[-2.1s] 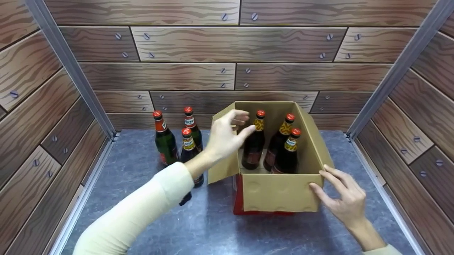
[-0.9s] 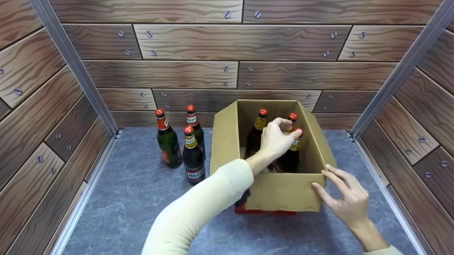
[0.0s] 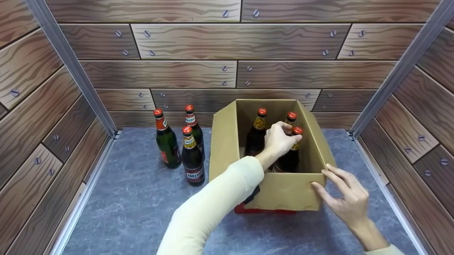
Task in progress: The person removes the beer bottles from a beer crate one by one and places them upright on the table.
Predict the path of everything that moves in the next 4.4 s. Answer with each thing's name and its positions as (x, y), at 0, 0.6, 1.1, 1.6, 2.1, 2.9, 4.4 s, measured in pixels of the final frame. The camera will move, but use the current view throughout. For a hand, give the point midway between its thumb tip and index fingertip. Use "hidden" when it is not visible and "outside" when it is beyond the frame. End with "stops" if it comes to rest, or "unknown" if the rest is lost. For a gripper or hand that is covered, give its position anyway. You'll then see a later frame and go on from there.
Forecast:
green beer bottle with red cap: (289, 157) (289, 157) (289, 158) (285, 157) (278, 156) (269, 146) (248, 106)
left hand: (302, 136) (306, 137) (307, 139) (301, 138) (295, 133) (286, 119) (254, 56)

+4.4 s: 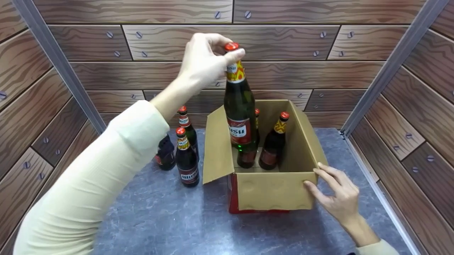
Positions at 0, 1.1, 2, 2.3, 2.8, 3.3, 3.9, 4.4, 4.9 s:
green beer bottle with red cap: (240, 106) (167, 133) (150, 158) (153, 163) (159, 163) stops
left hand: (246, 57) (171, 80) (152, 125) (155, 131) (161, 136) (162, 136) (163, 136) (163, 129) (193, 110)

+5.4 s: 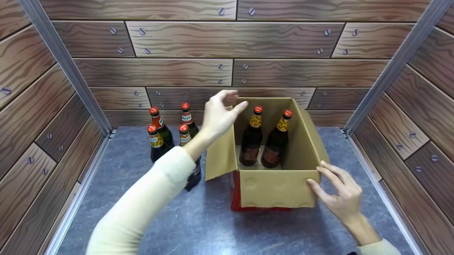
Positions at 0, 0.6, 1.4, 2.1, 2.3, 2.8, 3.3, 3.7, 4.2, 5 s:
green beer bottle with red cap: (252, 139) (252, 139) (251, 139) (251, 140) (251, 142) (255, 143) (252, 138) (249, 133) (247, 120) (245, 104)
left hand: (248, 102) (259, 106) (264, 115) (267, 120) (267, 121) (268, 120) (268, 112) (263, 103) (261, 86) (252, 60)

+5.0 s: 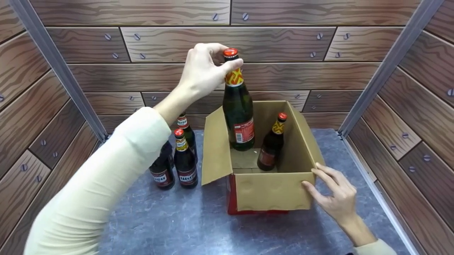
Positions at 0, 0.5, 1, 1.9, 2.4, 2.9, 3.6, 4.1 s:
green beer bottle with red cap: (238, 108) (234, 104) (206, 117) (178, 163) (178, 185) (183, 194) (182, 195) (173, 184)
left hand: (245, 64) (236, 59) (211, 69) (182, 130) (182, 157) (187, 169) (187, 171) (201, 154)

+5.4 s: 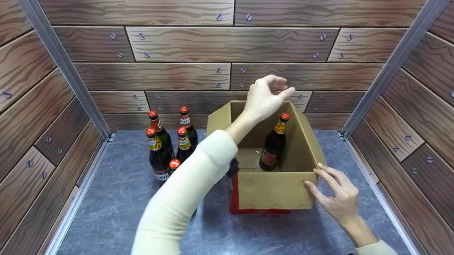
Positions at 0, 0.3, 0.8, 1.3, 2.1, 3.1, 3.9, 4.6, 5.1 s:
green beer bottle with red cap: (274, 145) (274, 145) (274, 145) (274, 145) (274, 144) (272, 144) (276, 127) (260, 103) (252, 102)
left hand: (294, 91) (292, 91) (293, 97) (294, 111) (292, 126) (290, 123) (293, 101) (272, 70) (263, 66)

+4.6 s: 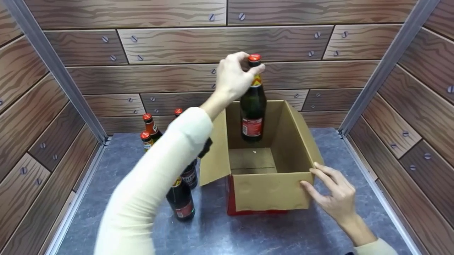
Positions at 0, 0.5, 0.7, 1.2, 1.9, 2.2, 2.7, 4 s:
green beer bottle with red cap: (253, 104) (244, 104) (240, 102) (208, 92) (144, 114) (125, 132) (131, 171) (151, 195)
left hand: (266, 70) (256, 67) (250, 60) (210, 46) (139, 69) (116, 93) (126, 140) (153, 171)

